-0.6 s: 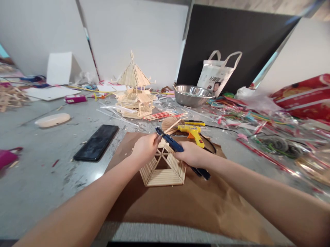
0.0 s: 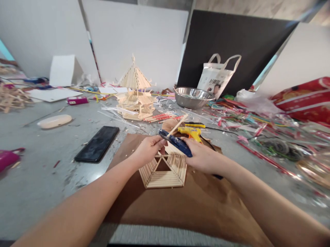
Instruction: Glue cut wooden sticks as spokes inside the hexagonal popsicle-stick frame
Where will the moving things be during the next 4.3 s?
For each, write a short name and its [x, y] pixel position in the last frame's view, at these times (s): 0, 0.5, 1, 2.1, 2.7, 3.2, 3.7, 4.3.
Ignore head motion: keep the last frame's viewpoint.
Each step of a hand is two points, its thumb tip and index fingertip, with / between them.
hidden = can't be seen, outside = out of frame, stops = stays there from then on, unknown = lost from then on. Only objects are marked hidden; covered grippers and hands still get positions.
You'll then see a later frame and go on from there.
blue cutting pliers: [179, 144] [220, 130] [221, 135] [222, 144] stops
long wooden stick: [176, 127] [179, 130] [184, 142] [179, 158] hidden hidden hidden hidden
short cut wooden stick piece: hidden hidden hidden [175, 157] [170, 155] [169, 167] [169, 168] [168, 169]
left hand: [166, 140]/[164, 148] [166, 141]/[167, 149] [168, 146]/[167, 152] [178, 159]/[172, 167] [169, 157]/[170, 158] [169, 164]/[163, 166] [168, 169]/[162, 171] [166, 170]/[162, 172]
right hand: [182, 158]/[176, 147] [211, 136]/[225, 127] [214, 133]/[216, 126] [182, 161]/[178, 162] [189, 159]/[188, 161] [184, 157]/[184, 159] stops

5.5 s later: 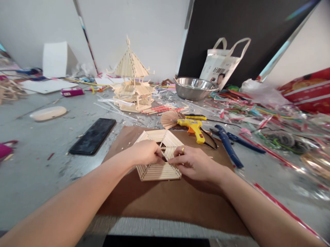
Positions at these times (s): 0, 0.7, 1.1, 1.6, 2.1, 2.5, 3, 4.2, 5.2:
blue cutting pliers: [224, 136] [220, 131] [224, 135] [224, 136] [244, 111] [216, 120] [208, 127] [186, 141] [186, 143]
short cut wooden stick piece: [166, 160] [165, 136] [163, 137] [164, 135] [159, 127] [157, 124] [178, 140] [171, 137] [170, 137]
left hand: [164, 164]/[160, 163] [166, 141]/[163, 146] [162, 134]/[159, 141] [161, 133]/[160, 136] [161, 127]/[160, 133] [160, 126]/[160, 130] [179, 143]/[174, 150] [169, 140]/[171, 142] [167, 141]/[172, 139]
right hand: [178, 164]/[168, 164] [214, 131]/[216, 129] [215, 136]/[226, 136] [224, 143]/[226, 140] [230, 123]/[232, 117] [217, 129]/[211, 127] [208, 136]/[190, 132] [192, 153]/[186, 133] [193, 154]/[185, 135]

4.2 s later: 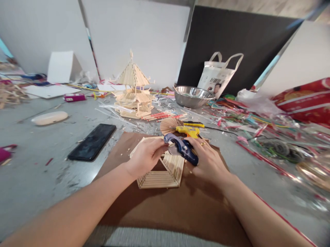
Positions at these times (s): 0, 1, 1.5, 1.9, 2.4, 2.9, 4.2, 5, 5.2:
blue cutting pliers: [184, 148] [184, 150] [184, 150] [184, 150] [183, 150] [183, 146] [217, 142] stops
yellow hot glue gun: [190, 132] [190, 132] [190, 132] [190, 132] [190, 132] [190, 132] [193, 134] [196, 148] [193, 150]
short cut wooden stick piece: [170, 144] [169, 145] [169, 143] [169, 143] [167, 143] [169, 145] [164, 141] [154, 137] [154, 137]
left hand: [167, 148]/[169, 150] [166, 148]/[170, 147] [166, 148]/[170, 147] [167, 148]/[169, 148] [167, 147]/[170, 147] [167, 147]/[167, 147] [165, 148]/[163, 149] [157, 135]/[155, 138] [156, 134]/[155, 138]
right hand: [190, 161]/[184, 140] [191, 162]/[183, 143] [192, 162]/[184, 143] [192, 163]/[184, 146] [188, 162]/[183, 150] [187, 159]/[186, 152] [196, 139]/[196, 140] [185, 158]/[184, 154] [184, 160]/[180, 152]

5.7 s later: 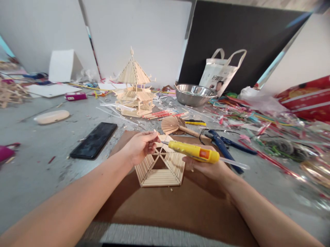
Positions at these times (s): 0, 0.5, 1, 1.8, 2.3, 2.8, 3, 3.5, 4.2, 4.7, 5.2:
yellow hot glue gun: [195, 151] [196, 150] [199, 144] [199, 144] [200, 145] [201, 141] [207, 132] [200, 129] [196, 129] stops
short cut wooden stick piece: [157, 136] [157, 136] [163, 139] [164, 139] [164, 139] [163, 137] [164, 138] [166, 158] [166, 166] stops
left hand: [159, 134]/[158, 138] [159, 134]/[158, 138] [163, 143]/[162, 145] [164, 143]/[166, 143] [164, 143]/[166, 144] [162, 140]/[163, 141] [163, 141]/[165, 141] [166, 158]/[165, 159] [164, 166]/[162, 167] [162, 167]/[162, 168] [162, 167]/[161, 169]
right hand: [185, 161]/[181, 154] [186, 160]/[181, 153] [188, 154]/[184, 145] [187, 154]/[185, 147] [187, 153]/[185, 146] [191, 150]/[190, 146] [198, 146]/[195, 141] [197, 136]/[199, 136] [195, 139]/[197, 136] stops

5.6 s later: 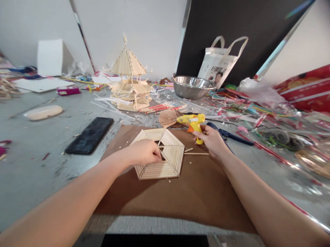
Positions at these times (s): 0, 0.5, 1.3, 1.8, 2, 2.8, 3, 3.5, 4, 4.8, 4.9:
yellow hot glue gun: [193, 121] [193, 121] [193, 122] [196, 129] [190, 141] [190, 146] [191, 147] [191, 144] [205, 122] [199, 134] [199, 134]
left hand: [159, 160]/[160, 162] [160, 160]/[161, 163] [160, 161]/[160, 163] [160, 160]/[160, 162] [160, 160]/[160, 162] [159, 160]/[160, 162] [159, 160]/[160, 162] [160, 160]/[160, 162] [161, 144]/[159, 147] [157, 138]/[157, 140] [157, 138]/[157, 140]
right hand: [192, 132]/[194, 129] [192, 132]/[194, 128] [192, 132]/[194, 128] [199, 134]/[200, 138] [197, 146]/[197, 148] [197, 150]/[194, 150] [198, 151]/[194, 150] [197, 148]/[196, 150] [201, 132]/[201, 134] [190, 141]/[191, 139] [190, 140]/[191, 138]

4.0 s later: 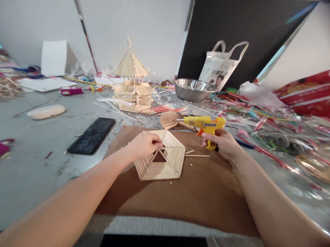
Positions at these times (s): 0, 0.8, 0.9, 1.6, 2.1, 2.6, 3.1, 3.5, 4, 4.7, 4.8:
yellow hot glue gun: [206, 125] [199, 136] [199, 136] [198, 136] [198, 135] [205, 130] [195, 138] [187, 143] stops
long wooden stick: [197, 156] [197, 156] [197, 156] [192, 155] [192, 155] [196, 148] hidden hidden hidden hidden hidden
left hand: [163, 145]/[161, 148] [158, 139]/[158, 142] [158, 139]/[158, 141] [158, 139]/[158, 142] stops
right hand: [202, 135]/[202, 136] [191, 143]/[192, 141] [191, 142]/[192, 140] [190, 142]/[191, 140] [190, 143]/[190, 141] [196, 137]/[197, 136] [190, 147]/[188, 134] [189, 149]/[185, 142] [187, 151]/[181, 139] [192, 150]/[184, 142] [192, 151]/[185, 142]

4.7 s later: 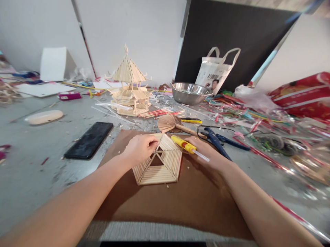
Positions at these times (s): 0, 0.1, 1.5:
left hand: [157, 143]/[157, 146] [157, 143]/[158, 146] [171, 161]/[172, 159]
right hand: [188, 152]/[181, 145] [189, 154]/[181, 145] [178, 156]/[176, 152]

